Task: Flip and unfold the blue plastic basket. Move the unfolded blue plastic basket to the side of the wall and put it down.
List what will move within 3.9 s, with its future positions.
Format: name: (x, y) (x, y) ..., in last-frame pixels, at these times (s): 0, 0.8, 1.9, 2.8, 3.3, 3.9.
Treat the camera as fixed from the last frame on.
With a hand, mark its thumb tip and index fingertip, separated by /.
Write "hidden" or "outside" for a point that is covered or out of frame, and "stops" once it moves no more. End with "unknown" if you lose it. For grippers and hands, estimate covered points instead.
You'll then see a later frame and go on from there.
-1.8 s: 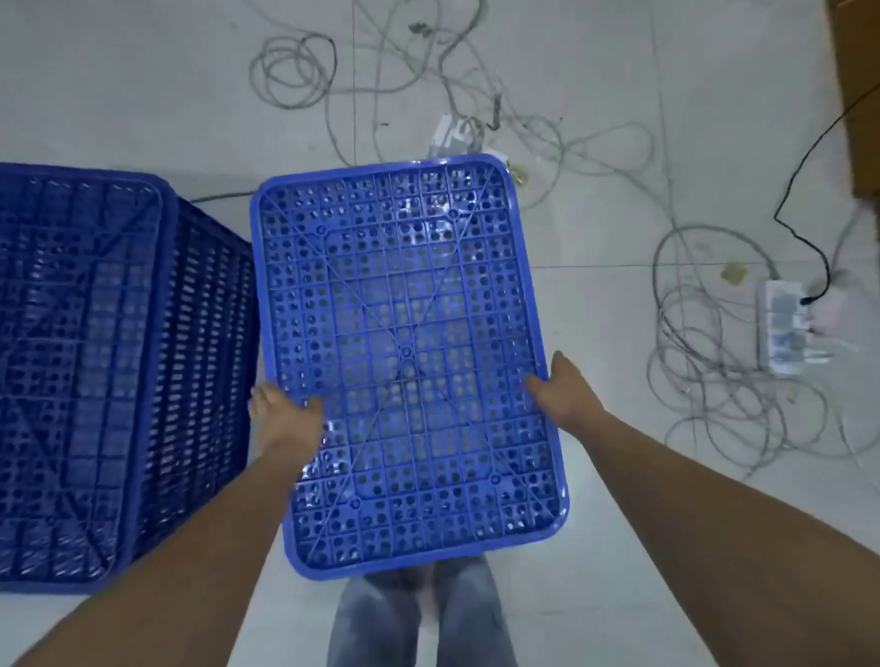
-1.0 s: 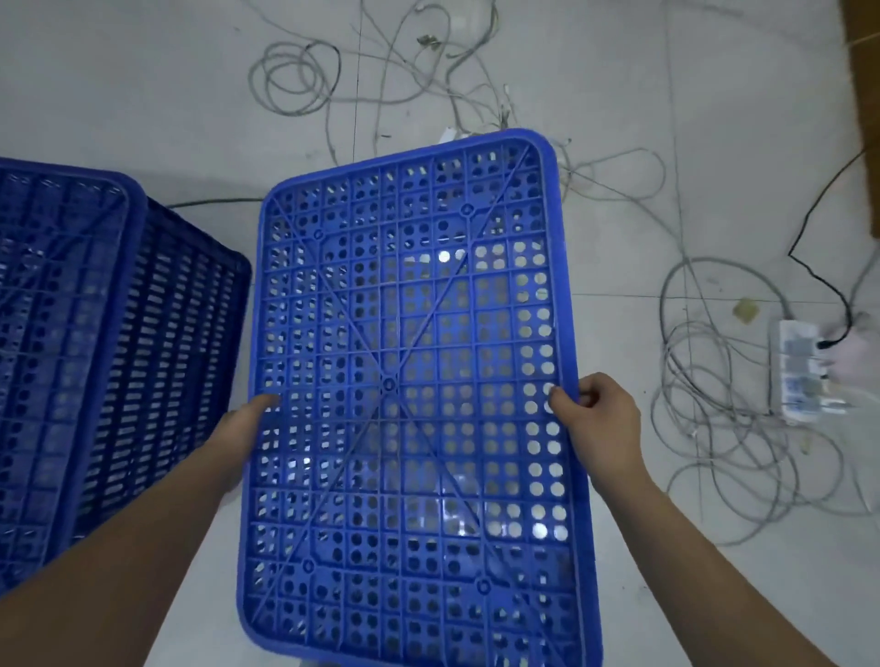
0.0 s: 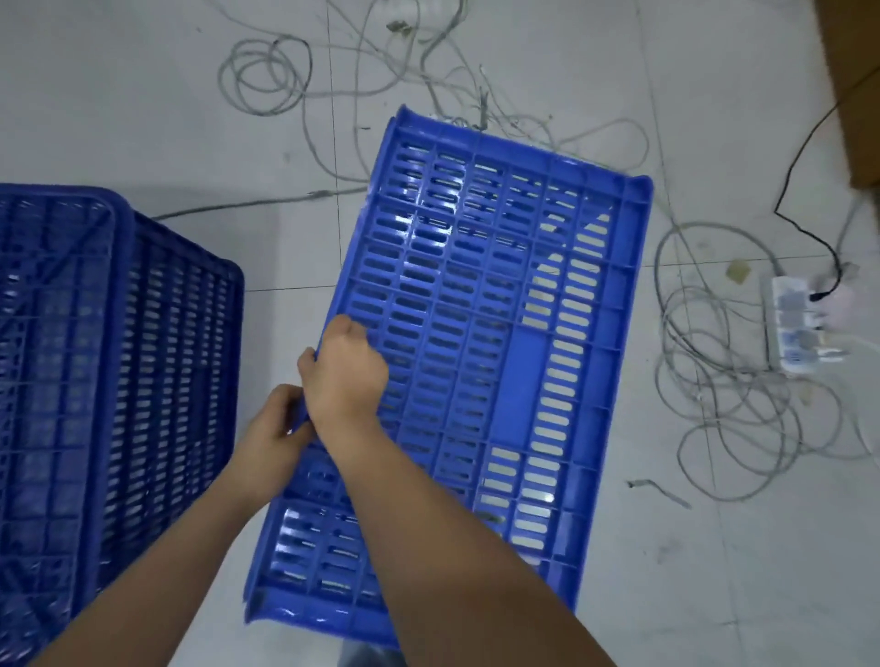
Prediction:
blue plastic basket: (461, 378) (433, 395) (454, 373) (424, 405) (422, 405) (406, 440)
left hand: (318, 420)/(320, 411) (293, 403)/(289, 395) (297, 316)/(279, 329) (308, 573)/(317, 593) (223, 413)/(179, 413) (117, 425)/(109, 452)
right hand: (326, 348)/(339, 338) (533, 410)/(519, 416) (351, 552)/(373, 508) (487, 568)/(473, 535) (618, 390)/(655, 377) (672, 343)/(685, 389)

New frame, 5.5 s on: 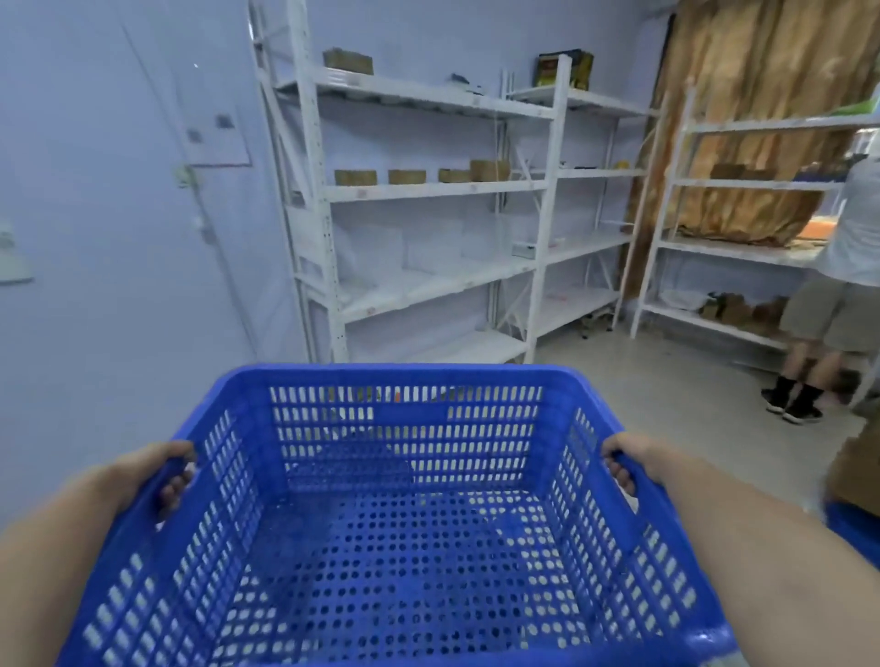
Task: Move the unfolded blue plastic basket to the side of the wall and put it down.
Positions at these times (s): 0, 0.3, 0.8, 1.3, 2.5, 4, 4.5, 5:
blue plastic basket: (406, 529) (215, 527) (15, 527) (40, 462) (66, 405) (114, 501) (119, 516) (103, 484)
left hand: (188, 461)/(177, 481) outside outside outside outside (18, 524)/(21, 531) unknown
right hand: (609, 461)/(620, 465) (447, 425)/(452, 429) (282, 410)/(278, 409) (229, 379)/(222, 381) (188, 368)/(184, 365) (197, 456)/(204, 461) (197, 459)/(200, 463) (161, 436)/(170, 441)

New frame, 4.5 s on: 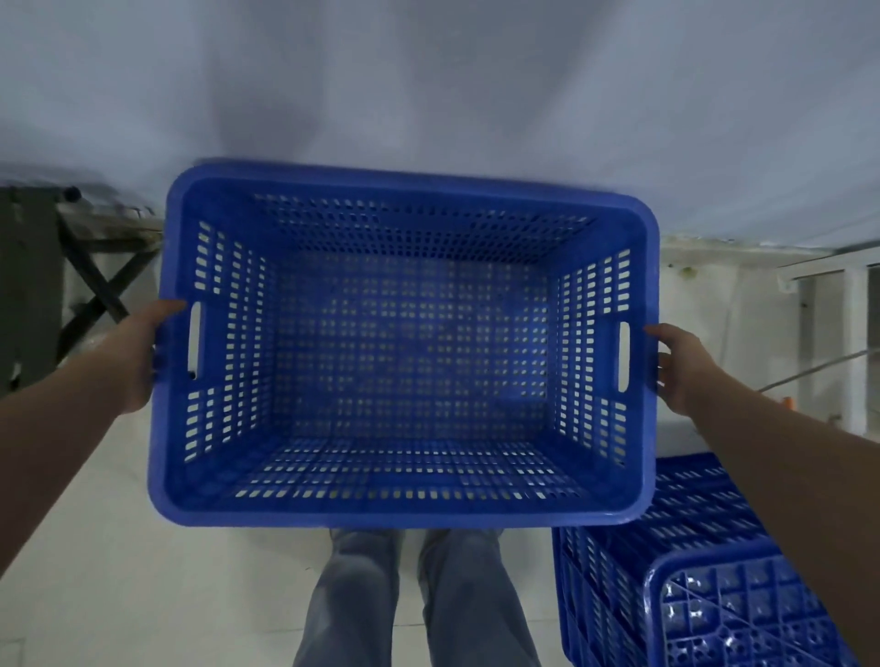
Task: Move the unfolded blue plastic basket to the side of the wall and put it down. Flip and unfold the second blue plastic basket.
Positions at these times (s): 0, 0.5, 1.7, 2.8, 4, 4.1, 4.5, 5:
blue plastic basket: (407, 351) (414, 380) hidden hidden hidden hidden hidden hidden
right hand: (643, 330)/(634, 337) (677, 292)/(667, 299) unknown

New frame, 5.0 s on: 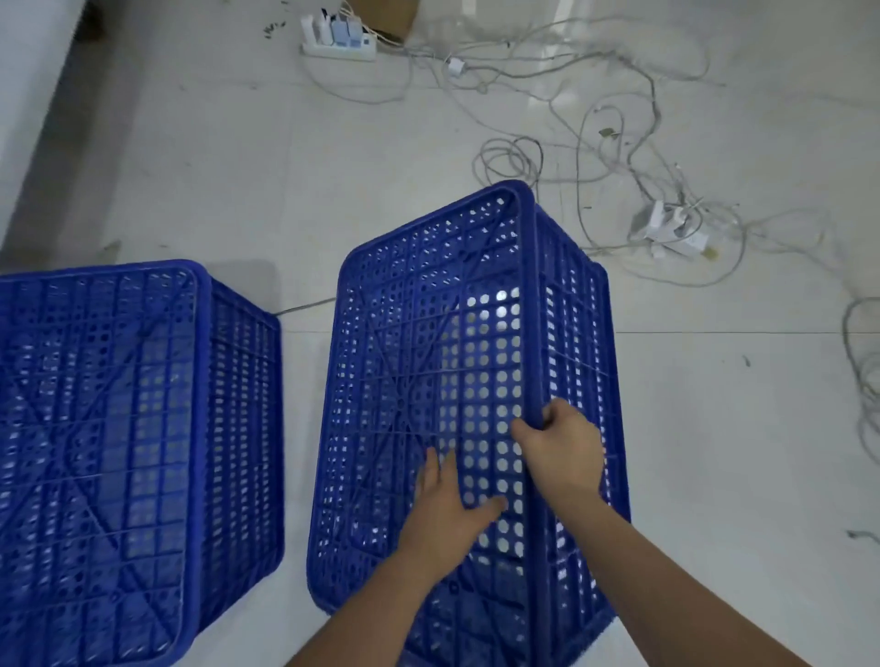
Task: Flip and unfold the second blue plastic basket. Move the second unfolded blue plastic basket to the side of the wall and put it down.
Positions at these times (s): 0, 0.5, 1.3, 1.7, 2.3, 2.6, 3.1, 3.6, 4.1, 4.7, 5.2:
blue plastic basket: (461, 419) (440, 418) (494, 415) (494, 424) (431, 421) (484, 423) (472, 408) (443, 448) (441, 459) (439, 462) (438, 482)
left hand: (505, 491)/(453, 439) (381, 483)/(344, 436) (393, 491)/(396, 456) (419, 455)/(387, 422) (354, 428)/(321, 427) (403, 359)/(388, 363) (374, 481)/(366, 478) (379, 582)/(372, 585) (351, 605)/(358, 626) (289, 462)/(234, 454) (254, 450)/(252, 468)
right hand: (518, 421)/(543, 435) (373, 404)/(391, 412) (586, 441)/(597, 452) (582, 456)/(604, 493) (497, 458)/(525, 491) (474, 497)/(518, 505) (532, 583)/(529, 559) unknown

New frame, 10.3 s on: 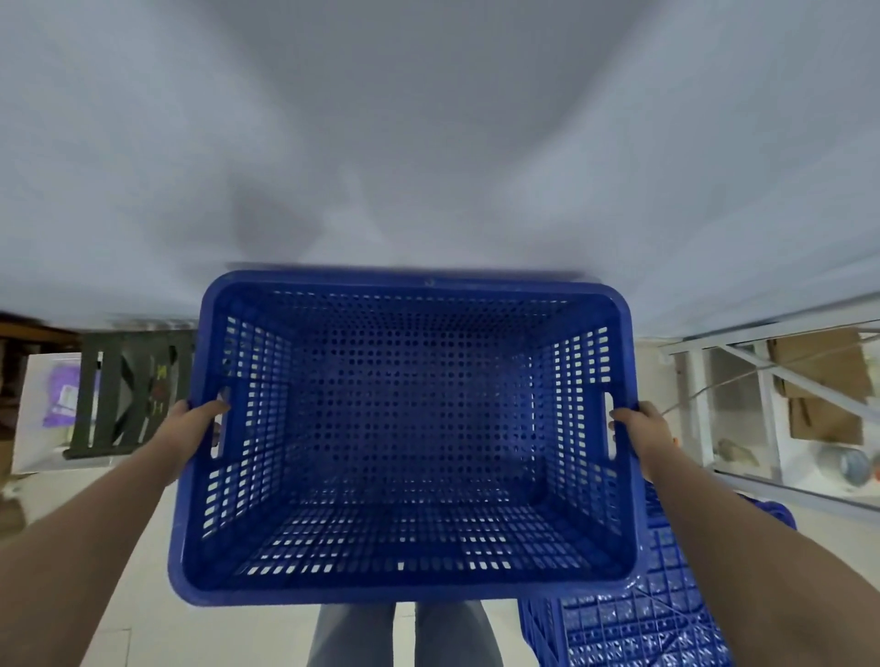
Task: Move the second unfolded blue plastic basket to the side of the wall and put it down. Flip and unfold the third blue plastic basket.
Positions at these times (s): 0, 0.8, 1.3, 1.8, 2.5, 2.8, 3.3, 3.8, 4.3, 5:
blue plastic basket: (410, 433) (406, 435) (431, 531) (431, 531) (431, 531) (431, 531) (431, 531) (431, 531) (431, 531) hidden
blue plastic basket: (639, 612) (639, 612) (639, 612) (639, 612) (639, 612) (639, 612) (639, 612) (639, 612) (639, 612) (691, 625)
left hand: (226, 403)/(209, 406) (229, 415)/(186, 412) (275, 358)/(255, 303) unknown
right hand: (615, 415)/(618, 413) (597, 417)/(611, 411) (622, 355)/(610, 340) unknown

